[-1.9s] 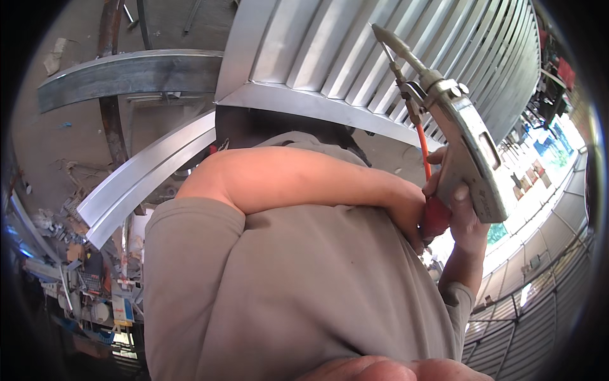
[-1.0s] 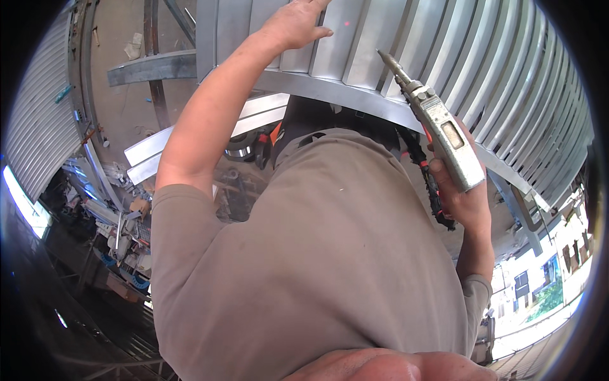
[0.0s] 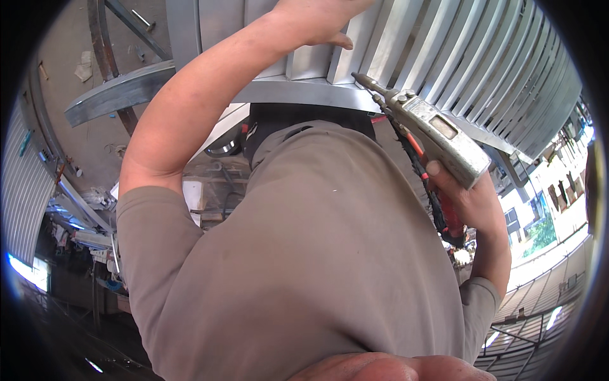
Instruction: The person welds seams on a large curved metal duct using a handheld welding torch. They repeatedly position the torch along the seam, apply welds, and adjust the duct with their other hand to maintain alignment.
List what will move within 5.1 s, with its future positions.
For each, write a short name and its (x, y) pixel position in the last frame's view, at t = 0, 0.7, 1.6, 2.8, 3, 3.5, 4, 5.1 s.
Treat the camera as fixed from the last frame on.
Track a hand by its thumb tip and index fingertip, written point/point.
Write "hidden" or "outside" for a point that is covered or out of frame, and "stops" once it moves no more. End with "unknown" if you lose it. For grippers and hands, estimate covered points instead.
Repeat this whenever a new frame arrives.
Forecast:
silver handheld laser welding gun: (436, 133) (407, 106) (401, 105) (373, 83) (369, 81) (365, 76) (369, 78) (436, 71)
black cable bundle with red tape: (421, 176) (401, 170) (404, 173) hidden hidden hidden hidden (391, 162)
left hand: (345, 42)/outside (349, 45)/(364, 2) (347, 41)/(361, 5) (355, 39)/(363, 5) (358, 32)/(366, 5) (359, 19)/(366, 3) (360, 20)/(363, 7) outside
right hand: (430, 160)/(430, 136) (389, 133)/(400, 113) (384, 132)/(395, 115) (356, 114)/(376, 106) (350, 111)/(371, 103) (346, 107)/(369, 101) (349, 108)/(374, 103) (421, 108)/(440, 105)

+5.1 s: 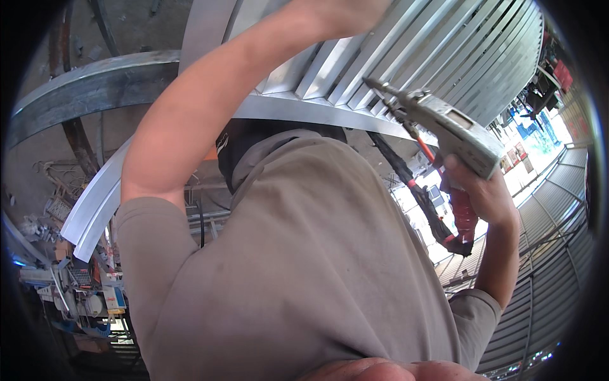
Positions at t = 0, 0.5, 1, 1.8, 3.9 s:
silver handheld laser welding gun: (452, 129) (558, 205) (521, 197) (392, 115) (423, 128)
black cable bundle with red tape: (412, 186) (417, 214) (404, 222) (400, 221) (402, 226)
left hand: (392, 10)/(389, 3) (373, 182)/(384, 160) (363, 180)/(366, 173) (363, 188)/(369, 181) (367, 194)/(372, 184)
right hand: (446, 157)/(444, 146) (559, 232)/(551, 189) (481, 199)/(473, 172) (385, 146)/(390, 140) (413, 163)/(413, 140)

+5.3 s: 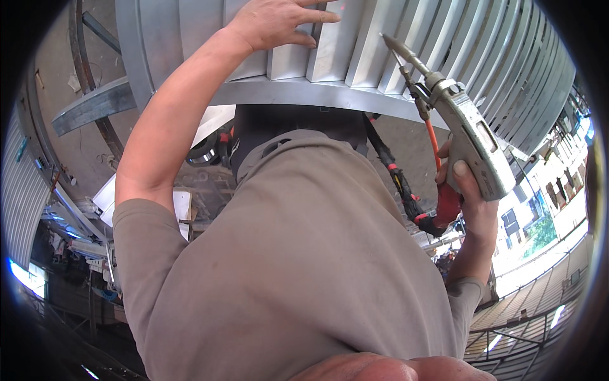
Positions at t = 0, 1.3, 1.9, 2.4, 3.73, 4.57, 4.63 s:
silver handheld laser welding gun: (468, 133) (343, 65) (330, 62) (342, 64) (460, 129) (466, 129) (443, 119)
black cable bundle with red tape: (402, 186) (360, 150) (349, 146) (358, 147) (421, 179) (462, 194) (443, 187)
left hand: (309, 42)/(335, 17) (327, 41)/(343, 23) (332, 37)/(348, 23) (329, 33)/(344, 22) outside (399, 1)/outside outside
right hand: (453, 164)/(448, 142) (321, 94)/(350, 89) (311, 90)/(334, 85) (323, 94)/(349, 89) (455, 152)/(446, 129) (452, 161)/(446, 138) (421, 146)/(422, 128)

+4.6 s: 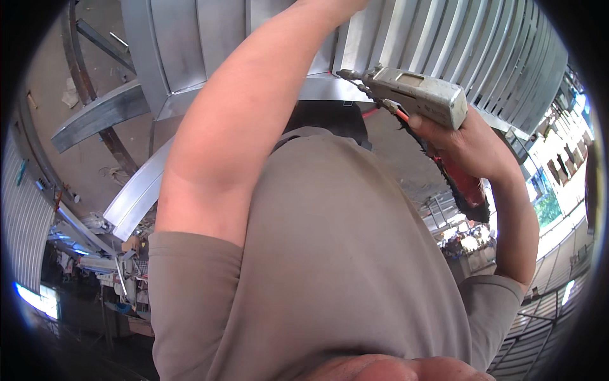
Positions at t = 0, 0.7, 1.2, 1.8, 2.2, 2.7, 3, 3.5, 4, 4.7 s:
silver handheld laser welding gun: (421, 94) (338, 70) (329, 67) (330, 64) (335, 65) (335, 65) (332, 65) (327, 65) (327, 65) (332, 70)
black cable bundle with red tape: (428, 154) (359, 131) (357, 129) (362, 128) (365, 129) (358, 131) (364, 133) hidden hidden (367, 135)
right hand: (403, 119)/(404, 105) (325, 96)/(342, 88) (315, 95)/(333, 85) (314, 92)/(341, 88) (323, 94)/(343, 84) (320, 94)/(343, 83) (316, 93)/(342, 85) (313, 93)/(334, 85) (314, 94)/(334, 85) (317, 97)/(344, 87)

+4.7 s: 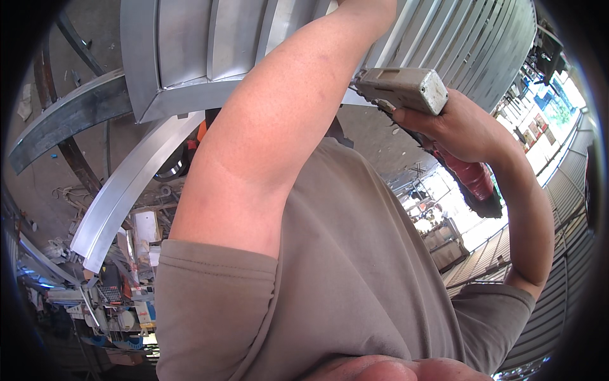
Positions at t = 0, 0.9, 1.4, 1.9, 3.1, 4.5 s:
silver handheld laser welding gun: (403, 89) (502, 100) (571, 120) (402, 62) (365, 52) (375, 59)
black cable bundle with red tape: (435, 152) (416, 169) (419, 189) (427, 212) (431, 212) (433, 215)
left hand: outside (360, 120)/(370, 101) (380, 177)/(380, 164) (398, 213)/(393, 192) (401, 214)/(397, 192) (404, 218)/(400, 195)
right hand: (399, 114)/(401, 104) (501, 134)/(483, 116) (576, 147)/(567, 114) (408, 92)/(400, 89) (387, 90)/(364, 85) (372, 89)/(396, 103)

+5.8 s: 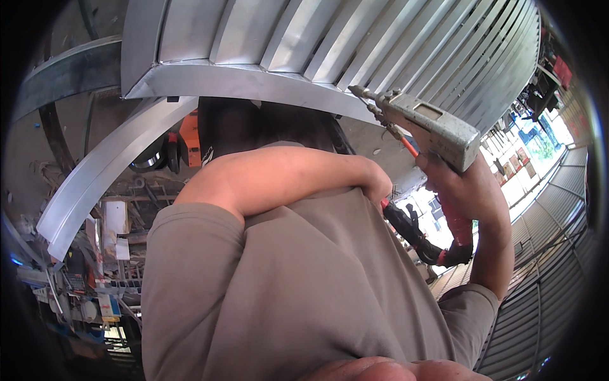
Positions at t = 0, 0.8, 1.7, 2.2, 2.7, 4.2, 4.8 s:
silver handheld laser welding gun: (433, 126) (425, 125) (423, 122) (477, 143) (499, 189) (484, 155) (482, 154)
black cable bundle with red tape: (411, 231) (414, 226) (414, 226) (407, 224) (408, 203) (419, 179) (418, 179)
left hand: (376, 220)/(373, 203) (382, 220)/(377, 203) (381, 221)/(381, 203) (370, 209)/(367, 193) (405, 55)/(391, 40) (433, 45)/(430, 13) (408, 34)/(391, 14)
right hand: (422, 161)/(426, 138) (417, 159)/(418, 138) (415, 158)/(416, 136) (466, 183)/(462, 152) (492, 202)/(483, 181) (481, 164)/(470, 151) (479, 163)/(469, 147)

